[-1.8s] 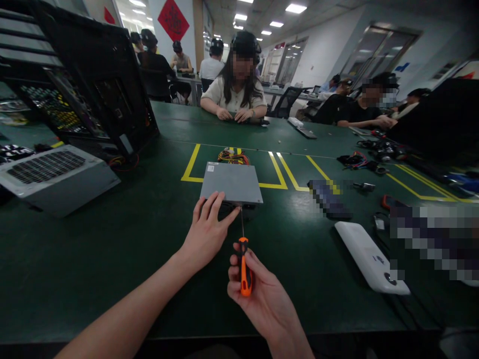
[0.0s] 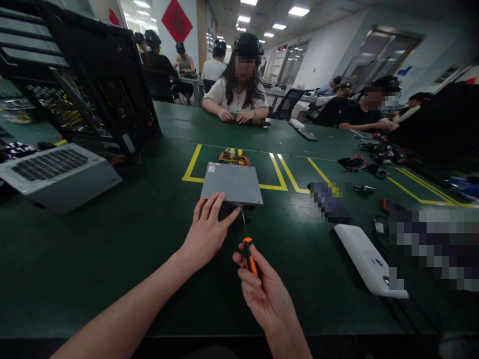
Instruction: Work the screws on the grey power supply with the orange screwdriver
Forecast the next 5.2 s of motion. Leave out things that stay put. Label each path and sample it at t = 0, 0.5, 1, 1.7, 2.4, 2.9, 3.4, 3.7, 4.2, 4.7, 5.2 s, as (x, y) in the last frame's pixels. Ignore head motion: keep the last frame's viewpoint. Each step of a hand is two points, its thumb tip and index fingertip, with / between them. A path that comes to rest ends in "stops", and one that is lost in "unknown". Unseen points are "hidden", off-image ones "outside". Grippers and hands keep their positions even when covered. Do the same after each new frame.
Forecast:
right hand: (250, 247)/(242, 247) (247, 251)/(241, 245) (243, 251)/(237, 247) (256, 258)/(254, 250) (249, 267)/(245, 261) (255, 269)/(252, 263) (248, 274)/(247, 262) (243, 272)/(243, 261) (245, 272)/(245, 257) (244, 274)/(245, 258) (249, 269)/(252, 256)

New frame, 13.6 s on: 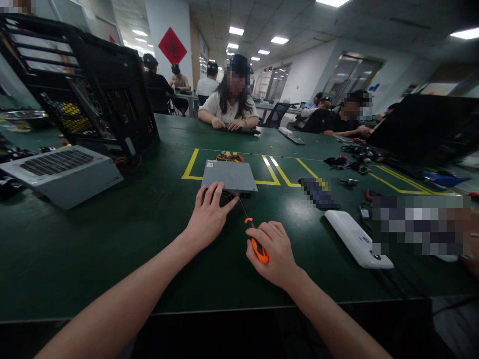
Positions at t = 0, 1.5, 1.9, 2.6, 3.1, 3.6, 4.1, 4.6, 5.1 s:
orange and black screwdriver: (254, 235) (279, 228) (283, 228) (281, 230) (278, 241) (268, 250) (264, 253) (266, 246) (268, 239)
small screw: hidden hidden hidden hidden hidden (241, 198) (241, 200) (247, 199) (251, 203)
left hand: (224, 211)/(238, 198) (225, 212)/(240, 198) (242, 216)/(244, 216) (249, 218)/(248, 217) (249, 205)/(248, 208) (239, 196)/(242, 198) (240, 198)/(242, 199) (243, 202)/(250, 204) (245, 206)/(251, 205)
right hand: (251, 243)/(247, 236) (277, 236)/(272, 227) (278, 235)/(275, 228) (277, 236)/(273, 230) (276, 247)/(270, 240) (265, 257)/(258, 250) (259, 257)/(255, 253) (261, 250)/(259, 247) (263, 244)/(262, 241)

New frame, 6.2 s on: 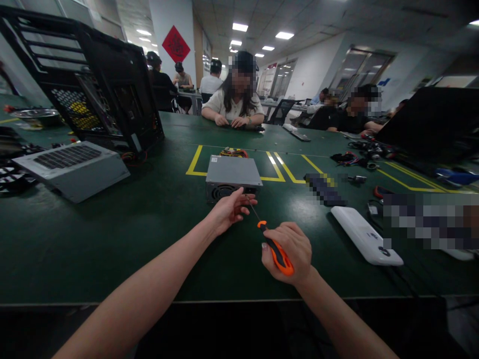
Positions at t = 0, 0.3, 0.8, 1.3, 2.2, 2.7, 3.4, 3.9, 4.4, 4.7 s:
orange and black screwdriver: (271, 241) (275, 231) (273, 227) (275, 225) (274, 226) (276, 218) (277, 217) (278, 219) stops
left hand: (244, 190)/(254, 197) (242, 192)/(253, 199) (243, 193)/(253, 199) (240, 192)/(246, 189) (234, 191)/(239, 186) (234, 191)/(240, 186) (234, 192)/(240, 186) (235, 194)/(241, 189) (240, 204)/(253, 194) (242, 205)/(253, 194)
right hand: (265, 245)/(263, 238) (270, 235)/(269, 229) (268, 232)/(268, 225) (270, 231)/(271, 222) (271, 233)/(271, 223) (275, 230)/(277, 226) (277, 230)/(275, 222) (274, 229)/(276, 223) (277, 229)/(280, 222) (276, 229)/(282, 222)

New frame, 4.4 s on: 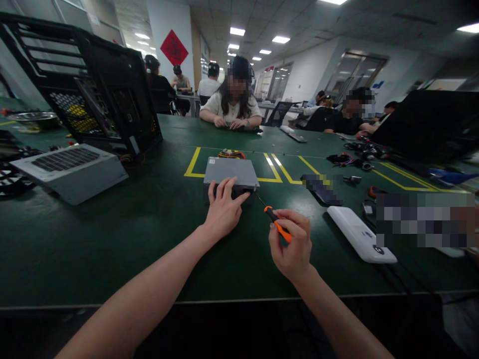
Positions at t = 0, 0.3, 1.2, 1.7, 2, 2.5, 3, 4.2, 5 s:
right hand: (273, 229)/(275, 222) (272, 228)/(277, 221) (274, 230)/(279, 226) (271, 230)/(277, 225) (269, 233)/(271, 230) (268, 231)/(271, 225) (269, 232)/(272, 227) (267, 234)/(266, 228) (270, 229)/(269, 222)

